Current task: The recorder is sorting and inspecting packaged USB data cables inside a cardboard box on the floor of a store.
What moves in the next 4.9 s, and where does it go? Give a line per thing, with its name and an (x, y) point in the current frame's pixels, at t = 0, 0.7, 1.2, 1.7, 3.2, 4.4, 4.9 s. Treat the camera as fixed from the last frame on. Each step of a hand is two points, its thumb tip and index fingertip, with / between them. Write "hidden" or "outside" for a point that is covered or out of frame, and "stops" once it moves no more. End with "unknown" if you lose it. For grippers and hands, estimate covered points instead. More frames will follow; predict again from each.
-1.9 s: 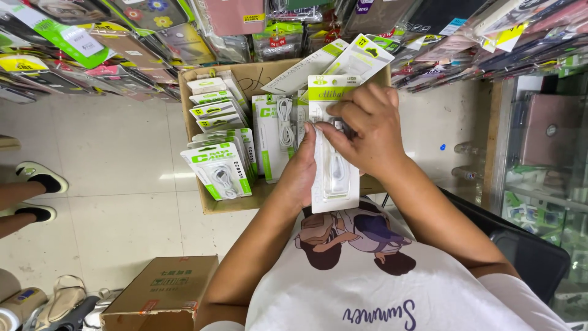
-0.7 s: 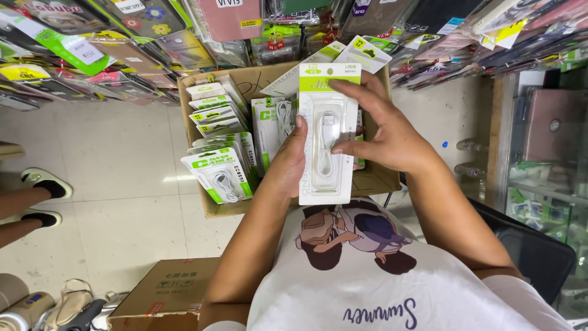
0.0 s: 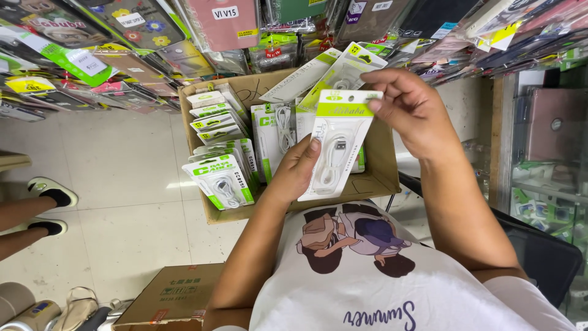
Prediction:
white and lime Alibaba cable pack: (338, 145) (342, 87) (339, 97) (334, 103) (310, 75) stops
green and white data cable pack: (357, 158) (357, 158) (357, 158) (357, 158) (342, 131) stops
clear blister with white cable: hidden (350, 133) (350, 133) (350, 133) (344, 130) (336, 131) (337, 131)
yellow-topped cable pouch: (347, 74) (347, 74) (347, 74) (337, 92) (282, 64) stops
left hand: (316, 143)/(332, 134) (312, 142)/(298, 124) (333, 137)/(320, 115) (336, 118)/(302, 80) (301, 115)/(275, 93) (333, 155)/(325, 139) (334, 158)/(324, 142)
right hand: (376, 99)/(371, 75) (392, 64)/(392, 66) (366, 83)/(367, 73) (351, 95)/(351, 86) (345, 147)/(348, 136) (343, 146)/(360, 130) (337, 144)/(349, 132)

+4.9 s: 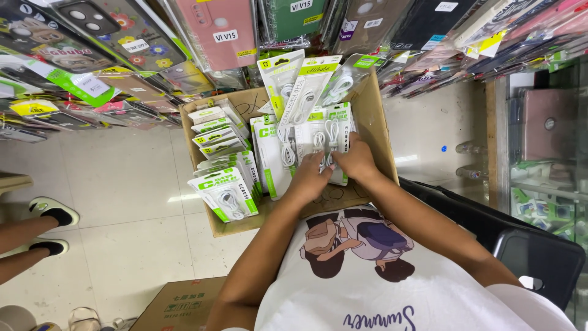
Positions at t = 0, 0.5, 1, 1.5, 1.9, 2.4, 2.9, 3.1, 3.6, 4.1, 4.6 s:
green and white data cable pack: (338, 142) (351, 146) (335, 150) (324, 147) (329, 146) (333, 158) (346, 165) (346, 165) (348, 165) (349, 166) (352, 162)
clear blister with white cable: (334, 140) (350, 144) (332, 150) (329, 144) (334, 140) (381, 108) (380, 90) (382, 87) (375, 95) (368, 108) (358, 126)
left hand: (332, 167)/(322, 151) (326, 155)/(321, 144) (316, 148)/(337, 140) (321, 167)/(326, 145) (343, 174)/(337, 145) (336, 176)/(350, 153) (314, 158)/(363, 162) (314, 158)/(364, 161) (317, 158)/(366, 163) (320, 158)/(367, 164) (319, 156)/(367, 157)
right hand: (334, 153)/(345, 141) (354, 155)/(364, 122) (341, 168)/(354, 127) (325, 168)/(338, 143) (330, 151)/(343, 135) (391, 111)/(390, 87) (394, 91)/(386, 64) (395, 90)/(389, 67) (389, 97)/(383, 72) (380, 111)/(374, 83) (371, 125)/(369, 93)

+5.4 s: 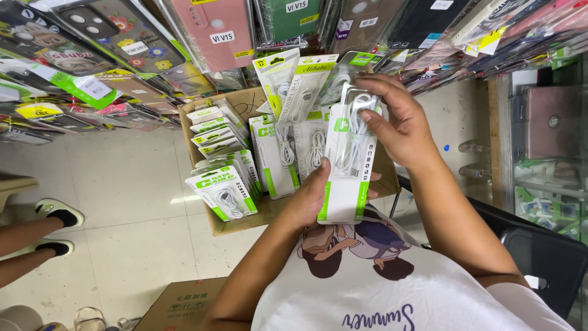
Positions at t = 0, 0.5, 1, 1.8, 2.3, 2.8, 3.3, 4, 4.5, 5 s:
green and white data cable pack: (348, 164) (346, 162) (337, 157) (339, 157) (350, 122) (341, 103) (345, 92) stops
clear blister with white cable: (355, 131) (350, 143) (338, 159) (337, 166) (344, 125) (338, 106) (343, 97) stops
left hand: (321, 158)/(364, 158) (313, 156)/(362, 155) (307, 151)/(352, 156) (334, 170)/(343, 159) (324, 159)/(305, 132) (335, 165)/(322, 143) (349, 132)/(341, 107) (332, 134)/(331, 118) (340, 153)/(341, 141) (321, 165)/(326, 146)
right hand: (362, 116)/(360, 85) (350, 141)/(352, 100) (335, 160)/(336, 124) (339, 165)/(351, 113) (380, 115)/(379, 109) (362, 99)/(361, 91) (368, 103)/(384, 89) (344, 174)/(342, 172) (342, 168)/(340, 162) (341, 165)/(341, 156)

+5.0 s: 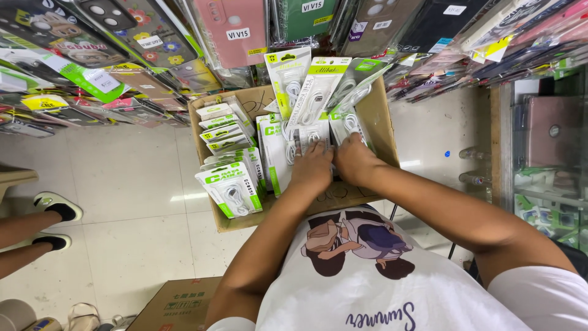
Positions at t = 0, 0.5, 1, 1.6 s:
green and white data cable pack: (349, 134) (344, 135) (338, 153) (318, 148)
left hand: (325, 166)/(331, 147) (328, 148)/(328, 140) (337, 149)/(340, 145) (335, 157)/(333, 138)
right hand: (344, 167)/(345, 157) (353, 155)/(350, 146) (346, 193)/(339, 180) (346, 155)/(345, 143)

